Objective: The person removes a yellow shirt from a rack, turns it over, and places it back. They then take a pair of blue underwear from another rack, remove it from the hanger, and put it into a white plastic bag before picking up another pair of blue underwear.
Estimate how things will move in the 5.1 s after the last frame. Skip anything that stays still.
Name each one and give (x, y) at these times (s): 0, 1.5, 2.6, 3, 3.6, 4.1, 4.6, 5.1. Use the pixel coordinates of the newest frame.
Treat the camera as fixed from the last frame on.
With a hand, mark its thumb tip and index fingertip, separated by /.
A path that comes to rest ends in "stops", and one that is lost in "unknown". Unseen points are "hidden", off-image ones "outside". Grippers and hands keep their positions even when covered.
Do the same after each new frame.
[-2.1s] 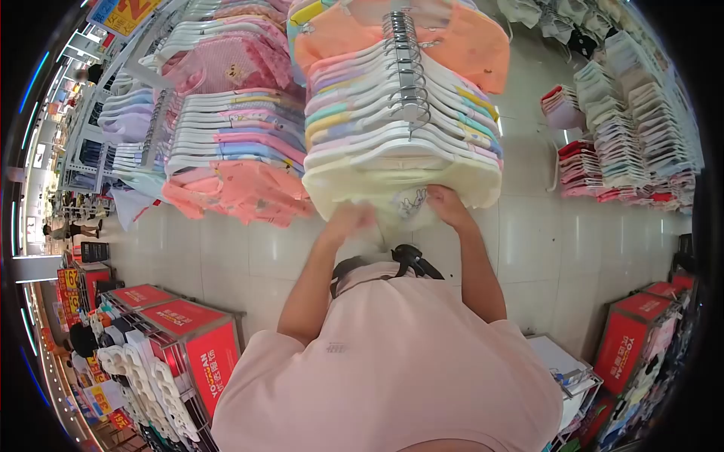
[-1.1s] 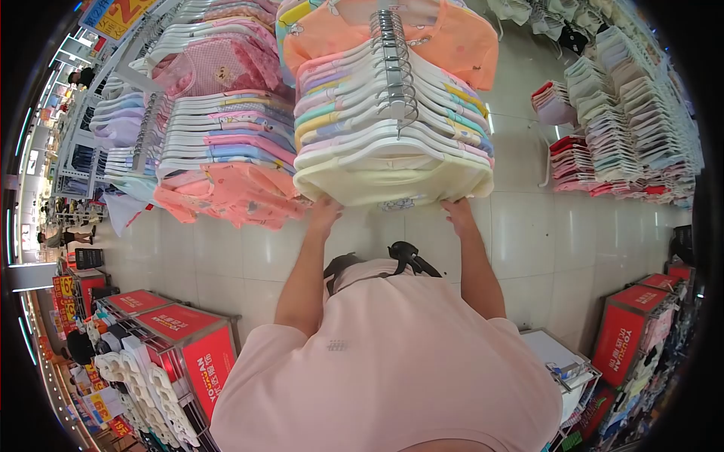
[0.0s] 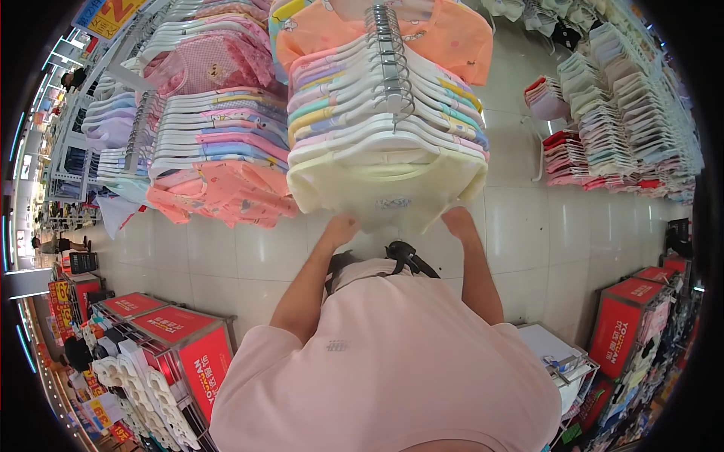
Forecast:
pale yellow T-shirt on a white hanger: (389, 188) (394, 194) (240, 230) (193, 249) (154, 256) (145, 264) (137, 241) (147, 234)
left hand: (358, 224)/(355, 223) (339, 181)/(332, 171) (203, 258)/(206, 243) (198, 266)/(196, 249) (171, 290)/(176, 282) (158, 291)/(161, 287) (152, 269)/(155, 265) (153, 264)/(156, 266)
right hand: (443, 216)/(446, 219) (458, 178)/(460, 167) (293, 169)/(295, 156) (183, 205)/(187, 196) (134, 210)/(139, 203) (117, 223)/(119, 220) (120, 199)/(122, 196) (128, 205)/(130, 201)

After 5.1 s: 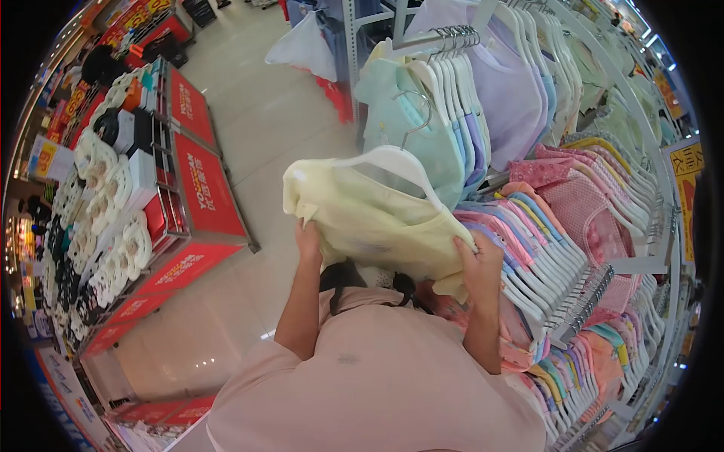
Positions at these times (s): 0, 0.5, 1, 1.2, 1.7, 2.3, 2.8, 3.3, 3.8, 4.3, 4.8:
pale yellow T-shirt on a white hanger: (379, 226) (388, 161) (390, 141) (394, 141) (387, 128) (394, 136) (393, 132) (396, 141) (397, 142) stops
left hand: (314, 219)/(308, 213) (337, 113)/(338, 93) (357, 84)/(358, 75) (352, 87)/(356, 82) (357, 64)/(358, 62) (332, 75)/(333, 75) (377, 106)/(384, 111) (366, 108)/(370, 110) (362, 119)/(361, 124) (361, 99)/(360, 92) (365, 107)/(367, 110)
right hand: (459, 242)/(461, 235) (463, 185)/(469, 182) (445, 165)/(451, 165) (447, 173)/(450, 174) (434, 172)/(437, 175) (454, 208)/(458, 209) (404, 161)/(402, 155) (414, 180)/(417, 183) (413, 187)/(416, 192) (413, 169)/(425, 166) (413, 166)/(425, 163)

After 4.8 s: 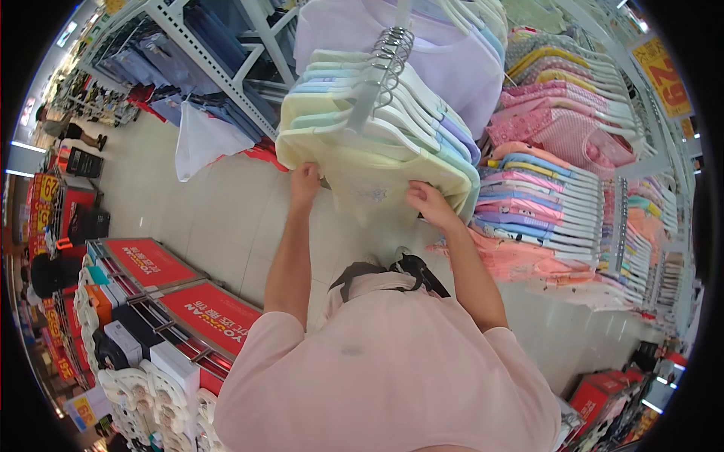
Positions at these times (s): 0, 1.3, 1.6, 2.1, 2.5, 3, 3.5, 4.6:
pale yellow T-shirt on a white hanger: (373, 172) (359, 181) stops
left hand: (317, 166)/(320, 166) (257, 249)/(258, 243) (195, 252)/(197, 246) (165, 238)/(168, 234) (136, 189)/(140, 186) (138, 165)/(143, 163) (131, 135)/(136, 134) (141, 57)/(145, 51)
right hand: (409, 196)/(412, 180) (277, 240)/(283, 244) (215, 235)/(214, 241) (168, 201)/(168, 206) (136, 161)/(139, 165) (146, 140)/(148, 142) (143, 132)/(149, 127) (177, 62)/(191, 49)

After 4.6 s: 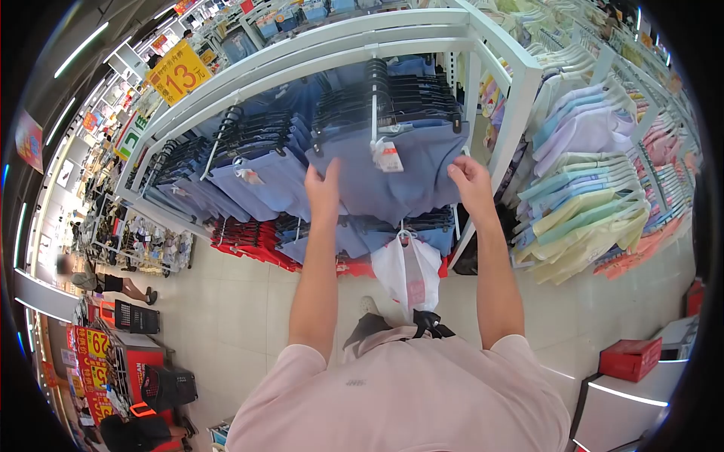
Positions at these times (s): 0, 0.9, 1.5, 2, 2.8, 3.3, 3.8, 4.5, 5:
blue underwear with price tags: (390, 169) (411, 250) (412, 278) (395, 292) (401, 328) (395, 324) (353, 308) stops
black clip hanger: (387, 129) (422, 210) (433, 234) (428, 258) (429, 322) (433, 318) (380, 279) (371, 145) (373, 132)
left hand: (335, 162)/(329, 153) (348, 228)/(356, 222) (342, 255)/(353, 247) (342, 285)/(355, 269) (398, 314)/(398, 305) (396, 311)/(397, 302) (319, 282)/(331, 283) (310, 288)/(320, 280) (320, 286)/(330, 280)
right hand: (450, 171)/(454, 153) (500, 217)/(494, 217) (513, 227)/(501, 230) (511, 239)/(497, 234) (402, 311)/(402, 301) (403, 309)/(402, 298) (447, 281)/(447, 270) (430, 146)/(437, 146) (427, 137)/(431, 138)

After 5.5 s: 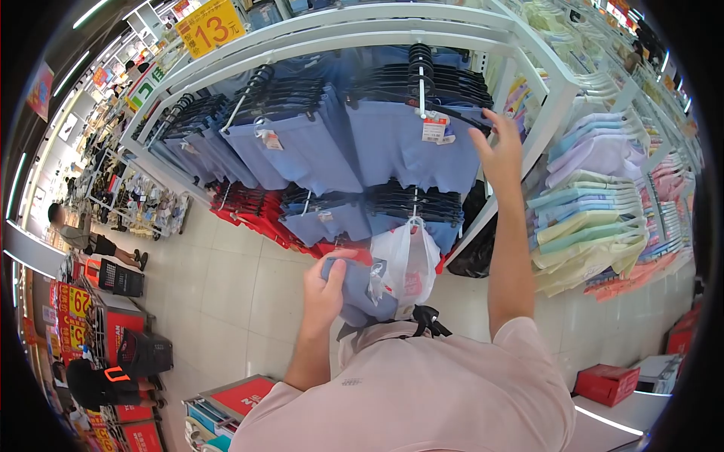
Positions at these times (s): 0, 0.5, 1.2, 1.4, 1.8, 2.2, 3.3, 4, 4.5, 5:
blue underwear with price tags: (362, 290) (377, 286) (418, 294) (413, 299) (408, 302) (405, 276) (389, 279) (389, 276) (389, 284) (379, 256)
left hand: (342, 261)/(353, 255) (361, 255)/(365, 244) (418, 313)/(409, 289) (422, 309)/(408, 293) (415, 303)/(408, 290) (403, 266)/(400, 260) (393, 227)/(394, 227) (380, 246)/(389, 236) (333, 248)/(358, 235) (285, 241)/(304, 228)
right hand: (484, 123)/(490, 113) (400, 305)/(392, 287) (417, 287)/(417, 284) (426, 277)/(423, 279) (427, 298)/(424, 285) (432, 263)/(434, 244) (430, 263)/(420, 268) (416, 260)/(416, 229) (403, 272)/(389, 271) (468, 247)/(431, 241)

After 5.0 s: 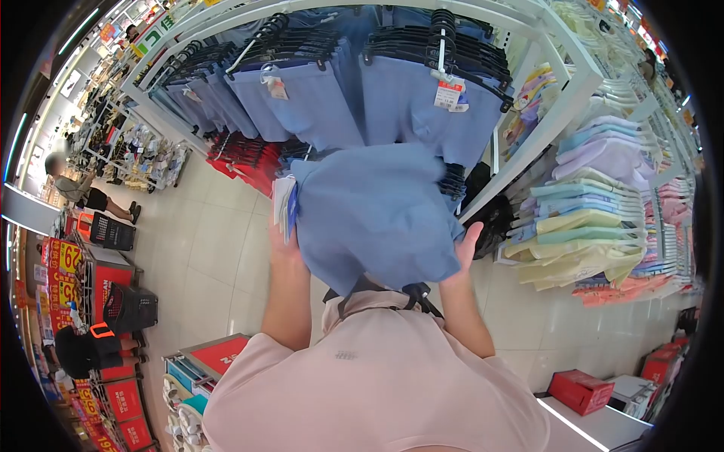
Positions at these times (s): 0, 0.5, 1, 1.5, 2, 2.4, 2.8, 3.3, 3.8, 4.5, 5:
blue underwear with price tags: (377, 215) (360, 220) (329, 236) (364, 273) (314, 271) (297, 276) (281, 273) (265, 275) (272, 260) (256, 253) (263, 250)
left hand: (279, 189)/(301, 177) (252, 182)/(273, 168) (281, 215)/(299, 198) (341, 266)/(345, 257) (294, 282)/(308, 258) (283, 289)/(290, 270) (259, 271)/(260, 261) (234, 252)/(235, 251) (246, 264)/(251, 255) (264, 253)/(269, 251) (274, 253)/(277, 247)
right hand: (471, 218)/(433, 206) (447, 224)/(440, 210) (413, 255)/(403, 233) (385, 260)/(381, 239) (341, 278)/(343, 266) (298, 260)/(311, 253) (293, 280)/(306, 270) (313, 293)/(320, 284) (316, 254)/(325, 250) (271, 248)/(280, 236) (278, 248)/(283, 242)

